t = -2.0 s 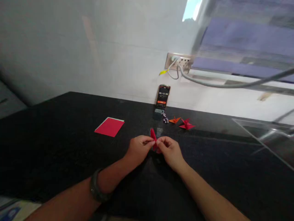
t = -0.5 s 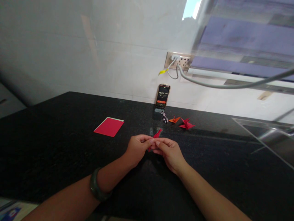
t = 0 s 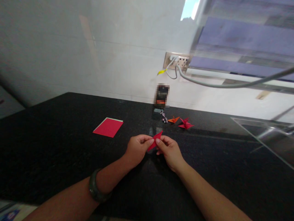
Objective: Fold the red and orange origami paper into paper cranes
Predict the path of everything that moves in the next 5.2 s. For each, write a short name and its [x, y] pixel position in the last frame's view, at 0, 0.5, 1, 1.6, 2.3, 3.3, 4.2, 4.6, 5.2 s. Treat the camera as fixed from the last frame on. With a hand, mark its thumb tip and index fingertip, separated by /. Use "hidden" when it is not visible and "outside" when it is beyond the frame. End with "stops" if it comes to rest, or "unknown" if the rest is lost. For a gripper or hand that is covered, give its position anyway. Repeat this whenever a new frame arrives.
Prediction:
partly folded red origami paper: [155, 141] [154, 142] [157, 146] [159, 145] [154, 141] [150, 138] [151, 140] [150, 140] [150, 143]
left hand: [154, 140]/[154, 141] [153, 140]/[153, 143] [156, 145]/[157, 148] [157, 145]/[157, 149] [157, 142]/[157, 141] [154, 138]/[155, 139] [155, 138]/[154, 138] [155, 139]/[154, 141] [154, 139]/[153, 143]
right hand: [156, 139]/[155, 141] [156, 140]/[154, 144] [159, 136]/[158, 141] [157, 140]/[158, 144] [158, 141]/[155, 140] [156, 145]/[151, 141] [157, 143]/[155, 147] [156, 143]/[155, 146] [157, 145]/[155, 150]

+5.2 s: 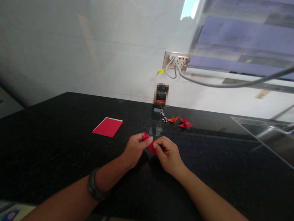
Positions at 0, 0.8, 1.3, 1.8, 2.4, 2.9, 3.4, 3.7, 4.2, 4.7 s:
partly folded red origami paper: [150, 142] [153, 144] [155, 140] [154, 140] stops
right hand: [156, 145]/[155, 150] [157, 143]/[158, 148] [159, 139]/[158, 143] [158, 140]/[157, 143] [158, 140]/[157, 143] [157, 140]/[157, 143] [158, 140]/[156, 142] [158, 141]/[159, 137] stops

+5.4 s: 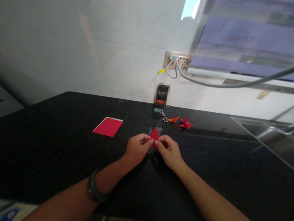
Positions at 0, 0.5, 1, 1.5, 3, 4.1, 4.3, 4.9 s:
left hand: [154, 140]/[153, 141] [154, 142]/[155, 145] [154, 138]/[154, 142] [151, 136]/[152, 141] [155, 139]/[155, 142] [156, 139]/[151, 143] [155, 140]/[150, 144] [158, 143]/[156, 147]
right hand: [156, 141]/[156, 144] [158, 142]/[155, 142] [155, 144]/[149, 139] [159, 143]/[157, 139] [162, 138]/[160, 136] [156, 144]/[152, 143] [156, 143]/[153, 143] [157, 142]/[156, 143]

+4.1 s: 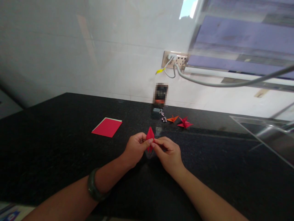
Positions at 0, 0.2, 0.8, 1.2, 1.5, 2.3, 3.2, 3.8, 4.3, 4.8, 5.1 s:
partly folded red origami paper: [150, 139] [151, 139] [152, 141] [156, 145] [157, 145] [150, 142] [148, 139] [151, 140] [148, 138] [149, 139] [154, 147]
left hand: [154, 139]/[150, 143] [153, 140]/[149, 144] [156, 143]/[154, 146] [155, 149]/[152, 156] [156, 151]/[153, 157] [154, 140]/[151, 145] [150, 136]/[146, 143] [154, 139]/[151, 149] [150, 136]/[148, 146] [151, 138]/[146, 146] [156, 147]/[152, 154]
right hand: [154, 144]/[151, 143] [154, 143]/[152, 143] [156, 142]/[154, 143] [151, 150]/[154, 149] [152, 150]/[154, 150] [158, 137]/[156, 146] [150, 149]/[152, 152] [149, 146]/[147, 151] [148, 150]/[150, 155] [156, 139]/[156, 142] [153, 144]/[155, 145]

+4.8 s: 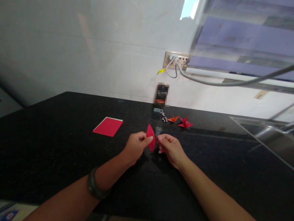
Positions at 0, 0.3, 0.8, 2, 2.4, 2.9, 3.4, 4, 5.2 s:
partly folded red origami paper: [151, 138] [156, 146] [156, 147] [153, 141] [152, 140] [152, 140] [157, 142] [156, 141] [158, 138]
left hand: [153, 137]/[148, 144] [157, 146]/[153, 153] [159, 149]/[153, 154] [156, 143]/[155, 146] [157, 142]/[153, 146] [156, 142]/[154, 145] [158, 144]/[158, 147] [158, 142]/[158, 147] [159, 141]/[156, 141]
right hand: [158, 138]/[157, 141] [155, 143]/[156, 144] [162, 134]/[159, 137] [159, 141]/[155, 136] [157, 143]/[154, 135] [159, 142]/[155, 136] [158, 140]/[158, 140] [161, 145]/[153, 143] [159, 138]/[161, 141]

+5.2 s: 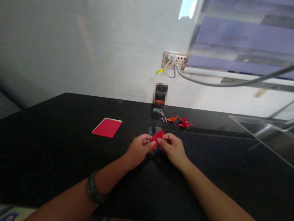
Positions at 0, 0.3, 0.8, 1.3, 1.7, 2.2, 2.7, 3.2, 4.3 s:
partly folded red origami paper: [157, 139] [154, 140] [157, 139] [156, 144] [156, 147] [156, 145] [155, 146] [156, 144] [152, 144]
left hand: [158, 142]/[155, 142] [155, 138]/[156, 145] [157, 141]/[156, 139] [155, 143]/[153, 140] [155, 142]/[155, 139] [155, 141]/[156, 141] [156, 141]/[156, 142] [157, 146]/[155, 155] [153, 137]/[152, 148]
right hand: [158, 139]/[160, 142] [156, 147]/[154, 137] [157, 141]/[159, 142] [157, 144]/[157, 141] [159, 144]/[160, 145] [159, 140]/[157, 134] [157, 143]/[159, 145] [158, 140]/[158, 144] [157, 142]/[155, 145]

